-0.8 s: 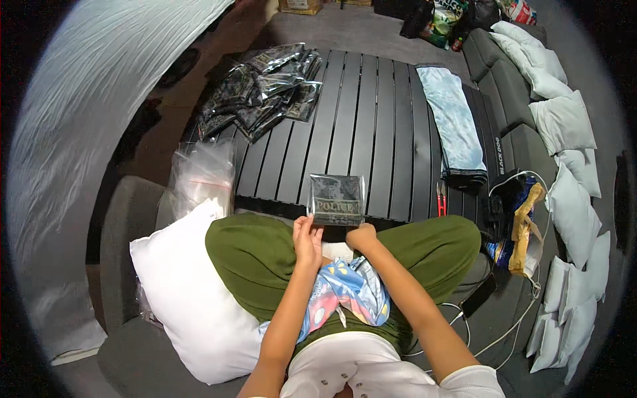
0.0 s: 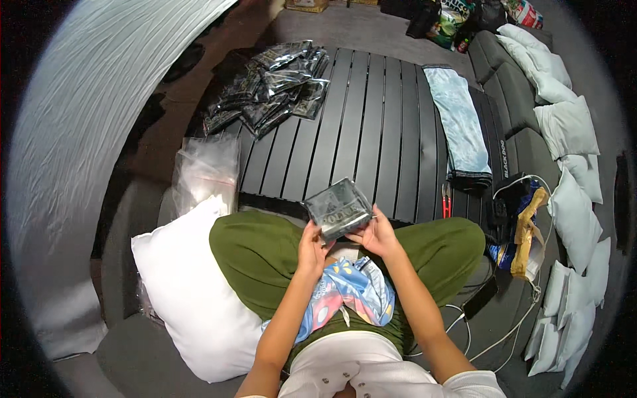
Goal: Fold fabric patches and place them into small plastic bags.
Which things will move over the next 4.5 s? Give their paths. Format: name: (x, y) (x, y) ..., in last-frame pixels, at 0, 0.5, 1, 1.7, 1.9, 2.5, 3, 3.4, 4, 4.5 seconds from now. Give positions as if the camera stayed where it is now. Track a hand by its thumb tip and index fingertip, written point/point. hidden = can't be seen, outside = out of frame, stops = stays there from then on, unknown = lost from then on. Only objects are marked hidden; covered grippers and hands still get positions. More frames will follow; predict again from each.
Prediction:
dark POLICE fabric patch in clear plastic bag: (338, 209) (338, 209) (345, 216) (348, 223) (348, 225) (284, 121) (250, 40) (272, 86) stops
left hand: (317, 228)/(316, 217) (308, 213)/(315, 205) (300, 202)/(318, 187) (330, 226)/(334, 210) (336, 232)/(335, 215) (296, 200)/(298, 193) (310, 200)/(317, 196) (312, 203)/(319, 199) (312, 205)/(312, 198) (374, 223)/(360, 197)
right hand: (374, 204)/(352, 209) (381, 212)/(369, 208) (392, 223)/(378, 220) (382, 225)/(372, 211) (370, 210)/(364, 209) (305, 108)/(304, 108) (268, 43)/(269, 42) (330, 138)/(330, 136) (367, 221)/(368, 216) (442, 170)/(446, 156)

